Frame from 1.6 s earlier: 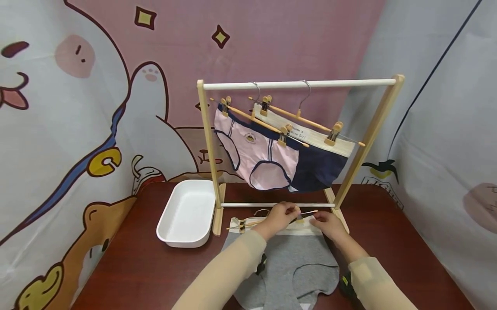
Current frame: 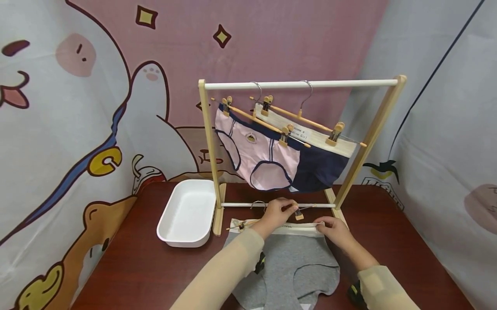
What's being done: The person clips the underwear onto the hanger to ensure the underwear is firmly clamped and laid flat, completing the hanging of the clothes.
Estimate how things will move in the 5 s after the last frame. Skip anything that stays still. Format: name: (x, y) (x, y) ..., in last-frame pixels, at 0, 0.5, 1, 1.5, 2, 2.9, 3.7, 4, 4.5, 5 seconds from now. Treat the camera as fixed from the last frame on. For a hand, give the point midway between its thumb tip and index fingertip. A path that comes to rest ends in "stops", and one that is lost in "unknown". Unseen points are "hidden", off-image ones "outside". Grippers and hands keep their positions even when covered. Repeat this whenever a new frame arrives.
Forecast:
gray underwear with cream waistband: (284, 259) (284, 259) (284, 259) (284, 258) (284, 259) (283, 259) (283, 258) (283, 258) (283, 260) (280, 268)
left hand: (303, 207) (302, 205) (302, 205) (303, 206) (302, 205) (303, 206) (303, 207) (303, 208) (307, 214) (305, 254)
right hand: (320, 225) (320, 223) (321, 220) (314, 220) (314, 220) (312, 220) (312, 215) (314, 214) (316, 215) (316, 221)

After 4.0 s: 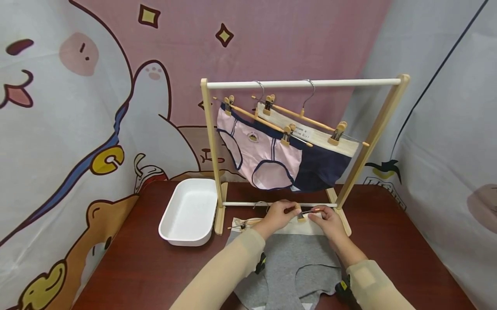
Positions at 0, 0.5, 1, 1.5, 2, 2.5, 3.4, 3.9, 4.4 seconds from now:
gray underwear with cream waistband: (285, 257) (285, 259) (281, 268) (280, 261) stops
left hand: (305, 208) (308, 214) (307, 254) (254, 230) (253, 226) (251, 208) (255, 219) (255, 222) (253, 210)
right hand: (316, 213) (317, 215) (318, 221) (311, 216) (307, 216) (305, 212) (302, 222) (299, 223) (292, 216)

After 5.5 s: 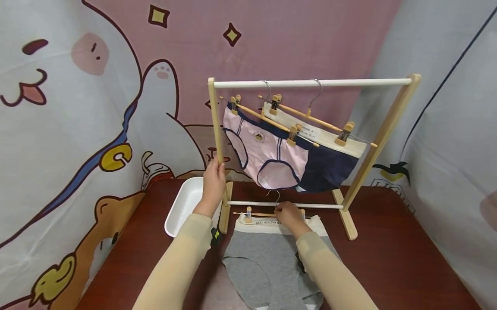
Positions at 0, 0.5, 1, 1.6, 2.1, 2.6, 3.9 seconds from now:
gray underwear with cream waistband: (276, 258) (285, 258) (308, 260) (338, 243) (361, 217) (373, 189) (373, 179)
wooden clip hanger: (273, 214) (294, 215) (324, 220) (353, 196) (370, 170) (373, 132) (367, 118)
right hand: (282, 212) (299, 212) (329, 216) (359, 193) (372, 166) (378, 127) (371, 113)

